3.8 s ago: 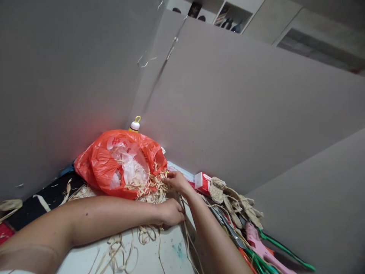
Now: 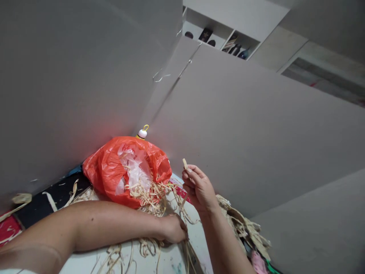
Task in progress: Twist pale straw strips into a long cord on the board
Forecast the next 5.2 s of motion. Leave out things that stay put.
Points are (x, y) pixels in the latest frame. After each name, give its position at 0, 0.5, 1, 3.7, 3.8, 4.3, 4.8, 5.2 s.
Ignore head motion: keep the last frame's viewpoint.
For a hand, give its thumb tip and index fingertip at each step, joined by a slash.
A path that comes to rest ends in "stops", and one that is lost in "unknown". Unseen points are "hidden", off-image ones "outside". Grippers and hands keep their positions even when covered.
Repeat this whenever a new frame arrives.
twisted pale straw cord: (185, 225) (186, 227) (185, 223) (185, 227) (185, 227) (190, 232) (194, 234) (194, 233)
pale straw strip: (185, 165) (194, 175) (171, 184) (190, 204) (206, 215) (198, 243) (199, 246) (198, 250)
left hand: (186, 240)/(189, 242) (187, 239)/(192, 243) (185, 238)/(189, 242) (193, 230)/(193, 232) (188, 236)/(188, 242) (197, 233)/(187, 236) stops
right hand: (187, 169)/(187, 170) (192, 174)/(193, 178) (170, 189)/(166, 181) (191, 205)/(189, 204) (208, 217)/(206, 216) (200, 240)/(201, 244) (201, 242)/(202, 249) (200, 241)/(199, 247)

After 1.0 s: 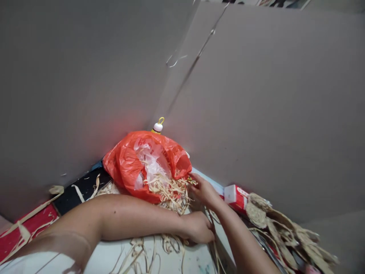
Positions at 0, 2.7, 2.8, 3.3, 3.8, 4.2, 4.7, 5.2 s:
twisted pale straw cord: (212, 224) (212, 229) (212, 228) (219, 235) (225, 238) (225, 237) (225, 236) (228, 237)
pale straw strip: (192, 181) (219, 205) (241, 219) (231, 249) (232, 252) (230, 256) (230, 255) hidden
left hand: (213, 241)/(218, 245) (222, 233)/(222, 235) (216, 239)/(216, 245) (228, 238)/(216, 239) (230, 238)/(217, 240) (229, 238)/(217, 241) (229, 238)/(215, 238) (231, 237)/(220, 241)
right hand: (192, 186)/(187, 177) (221, 206)/(218, 205) (245, 221)/(240, 220) (233, 246)/(234, 251) (234, 248)/(235, 256) (232, 246)/(232, 254) (233, 247)/(231, 250) (241, 247)/(234, 238)

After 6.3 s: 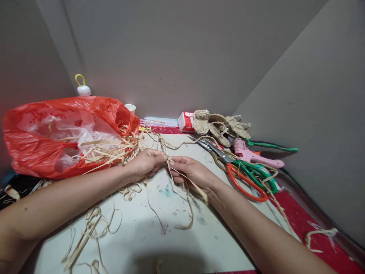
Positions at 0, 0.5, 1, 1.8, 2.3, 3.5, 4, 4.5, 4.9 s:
right hand: (166, 165)/(168, 167) (168, 161)/(176, 169) (170, 162)/(169, 159) (170, 162)/(166, 164) (173, 166)/(172, 170) (175, 164)/(172, 164) (175, 166)/(173, 168) (174, 167)/(170, 165) (171, 168)/(169, 169)

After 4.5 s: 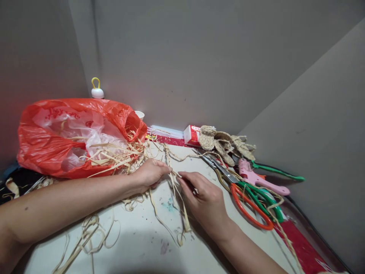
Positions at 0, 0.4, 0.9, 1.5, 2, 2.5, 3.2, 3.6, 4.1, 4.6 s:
left hand: (172, 170)/(165, 176) (173, 169)/(165, 175) (175, 168)/(164, 174) (175, 168)/(166, 174) (176, 168)/(167, 173) (176, 167)/(168, 171) (175, 169)/(170, 177) (175, 171)/(173, 179) (173, 171)/(172, 183) (173, 173)/(171, 182)
right hand: (181, 181)/(177, 177) (177, 181)/(174, 181) (176, 182)/(173, 183) (180, 180)/(175, 181) (181, 180)/(176, 178) (180, 180)/(175, 178) (174, 177)/(168, 177) (176, 177)/(180, 188) (173, 174)/(173, 184) (172, 177)/(175, 188)

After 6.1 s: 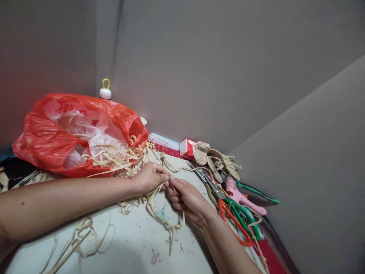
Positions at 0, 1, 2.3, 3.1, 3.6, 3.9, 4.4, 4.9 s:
left hand: (171, 178)/(169, 184) (172, 174)/(170, 186) (158, 199)/(157, 195) (170, 187)/(160, 179) (170, 186)/(164, 185) (169, 186)/(164, 186) (170, 184)/(166, 187) (169, 186)/(161, 189)
right hand: (168, 176)/(167, 187) (169, 178)/(169, 187) (168, 183)/(173, 191) (170, 183)/(172, 189) (169, 183)/(170, 192) (169, 182)/(171, 194) (169, 182)/(175, 195) (168, 182)/(172, 193)

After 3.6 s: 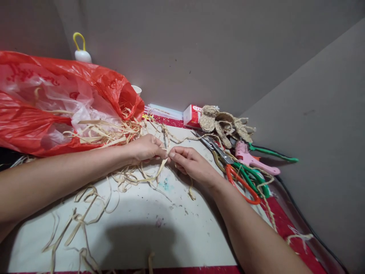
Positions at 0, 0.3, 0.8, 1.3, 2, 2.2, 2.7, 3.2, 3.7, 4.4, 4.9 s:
left hand: (169, 158)/(163, 157) (169, 158)/(163, 158) (169, 156)/(165, 159) (168, 158)/(161, 162) (161, 172)/(161, 172) (163, 174)/(163, 174) (175, 155)/(173, 159) (166, 158)/(168, 163) (166, 156)/(167, 159) (170, 157)/(166, 163) (170, 156)/(162, 160)
right hand: (168, 154)/(170, 163) (168, 153)/(171, 165) (168, 153)/(176, 166) (167, 154)/(172, 164) (164, 156)/(168, 164) (166, 155)/(173, 163) (169, 151)/(173, 161) (168, 154)/(171, 164) (167, 155)/(170, 164) (173, 159)/(177, 169) (168, 160)/(168, 171)

